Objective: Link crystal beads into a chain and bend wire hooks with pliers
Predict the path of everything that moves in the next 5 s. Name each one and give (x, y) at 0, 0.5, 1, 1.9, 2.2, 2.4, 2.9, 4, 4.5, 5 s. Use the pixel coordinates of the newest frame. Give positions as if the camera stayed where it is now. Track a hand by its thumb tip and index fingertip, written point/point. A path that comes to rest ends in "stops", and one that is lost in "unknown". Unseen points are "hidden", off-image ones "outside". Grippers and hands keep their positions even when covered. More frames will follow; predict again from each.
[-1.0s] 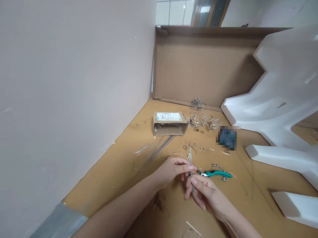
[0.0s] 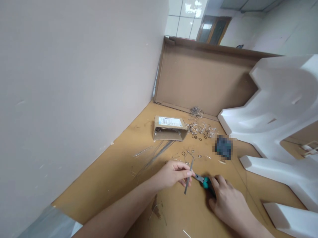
green-handled pliers: (207, 184) (219, 186) (222, 195) (219, 194) (218, 196) (218, 195) (217, 197) (213, 190) (204, 193) (205, 193)
bundle of short wires: (189, 177) (193, 178) (195, 188) (194, 197) (194, 197) (193, 197) (194, 200) (181, 177) (143, 151) hidden
left hand: (195, 173)/(194, 177) (196, 178)/(198, 184) (199, 186)/(201, 192) (201, 194)/(204, 200) (200, 194)/(203, 200) (200, 195)/(203, 200) (201, 199)/(203, 203) (186, 176)/(185, 182) (147, 148)/(144, 149) (147, 146)/(148, 150)
right hand: (217, 197)/(208, 180) (245, 202)/(210, 190) (232, 213)/(213, 196) (226, 211)/(216, 206) (224, 212)/(214, 207) (224, 212)/(211, 204) (217, 211)/(214, 210) (209, 192)/(208, 191) (203, 195)/(201, 187) (204, 196)/(202, 190)

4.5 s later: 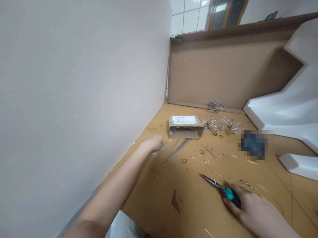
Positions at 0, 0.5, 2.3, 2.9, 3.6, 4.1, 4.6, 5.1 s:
small open cardboard box: (185, 127) (185, 127) (185, 127) (185, 127) (183, 128) (180, 123) (178, 119) (179, 120)
long thin silver wires: hidden hidden hidden (200, 138) (187, 133) (196, 129) (207, 123) (221, 114)
right hand: (226, 196)/(225, 187) (228, 196)/(226, 190) (222, 193)/(220, 184) (222, 193)/(220, 184) (218, 192)/(218, 180) (216, 191)/(217, 180) (217, 191)/(217, 179) (243, 172)/(234, 165)

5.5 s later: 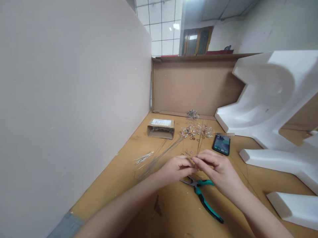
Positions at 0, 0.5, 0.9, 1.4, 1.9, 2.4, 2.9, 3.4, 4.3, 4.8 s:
long thin silver wires: (199, 144) (195, 144) (201, 143) (212, 135) (214, 146) (210, 146) (211, 147) (210, 146) (207, 146) (205, 146)
left hand: (198, 169)/(201, 173) (189, 167)/(190, 171) (188, 169)/(190, 170) (168, 158)/(169, 161) (144, 158)/(142, 156) (144, 158)/(143, 155) (144, 156)/(142, 155) (140, 156)/(142, 159) (196, 177)/(195, 180) (195, 179)/(196, 182)
right hand: (196, 158)/(193, 163) (187, 160)/(184, 166) (191, 156)/(189, 164) (198, 168)/(197, 169) (201, 170)/(199, 171) (200, 170)/(199, 172) (200, 171)/(198, 171) (200, 171)/(198, 172) (198, 174)/(196, 173) (195, 172)/(193, 174)

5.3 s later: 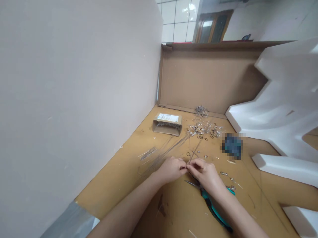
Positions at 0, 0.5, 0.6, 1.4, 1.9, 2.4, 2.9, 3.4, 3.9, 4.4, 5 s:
long thin silver wires: (198, 145) (200, 144) (204, 140) (203, 143) (197, 145) (217, 150) (221, 151) (219, 155) (221, 155) (220, 148) (194, 143)
left hand: (189, 170)/(188, 174) (193, 173)/(191, 177) (196, 176)/(195, 177) (198, 172)/(194, 172) (195, 169)/(192, 169) (186, 160)/(185, 162) (168, 144)/(165, 141) (162, 147)/(158, 148) (181, 143)/(176, 146) (206, 182)/(200, 183) (187, 167)/(189, 169)
right hand: (189, 165)/(188, 168) (190, 165)/(188, 170) (192, 164)/(191, 172) (202, 174)/(200, 165) (212, 198)/(206, 179) (203, 171)/(201, 169) (205, 171)/(201, 171) (207, 174)/(202, 173) (208, 174)/(203, 173) (205, 177)/(199, 174) (190, 162)/(188, 164)

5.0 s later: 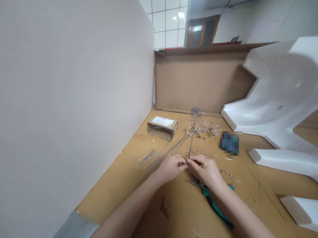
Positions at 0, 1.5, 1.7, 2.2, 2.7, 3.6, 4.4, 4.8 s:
green-handled pliers: (207, 192) (207, 192) (207, 192) (207, 192) (208, 188) (217, 181) (215, 180) (214, 181)
long thin silver wires: (191, 142) (193, 141) (198, 142) (198, 141) (194, 140) (199, 157) (205, 165) (206, 164)
left hand: (187, 166)/(189, 168) (186, 169)/(187, 170) (190, 170)/(190, 172) (191, 168)/(190, 169) (187, 166)/(188, 167) (193, 172)/(192, 174) (197, 180)/(195, 183) (198, 180)/(196, 183)
right hand: (189, 161)/(187, 163) (186, 163)/(185, 165) (189, 162)/(189, 166) (197, 178)/(196, 167) (222, 204)/(206, 180) (224, 197)/(216, 193) (222, 195)/(212, 190) (221, 199)/(207, 190)

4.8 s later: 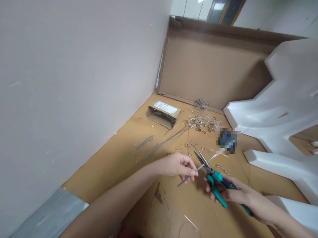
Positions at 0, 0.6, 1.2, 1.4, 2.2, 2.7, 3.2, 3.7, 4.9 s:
green-handled pliers: (215, 177) (215, 178) (215, 178) (215, 178) (210, 176) (207, 175) (204, 172) (205, 171) (203, 168)
long thin silver wires: (211, 159) (211, 161) (210, 161) (210, 161) (207, 161) (207, 157) (210, 151) (205, 150) (208, 141)
left hand: (201, 174)/(196, 176) (201, 176)/(196, 177) (201, 176)/(196, 177) (201, 176)/(196, 177) (200, 175)/(194, 175) (197, 175)/(191, 174) (196, 174)/(189, 173) (198, 173)/(191, 173) (196, 170)/(190, 171)
right hand: (221, 195)/(206, 184) (220, 194)/(206, 183) (218, 193)/(205, 183) (217, 192)/(205, 182) (205, 182)/(210, 186) (201, 176)/(206, 183) (201, 175)/(203, 179) (201, 173)/(202, 178) (201, 171)/(200, 173)

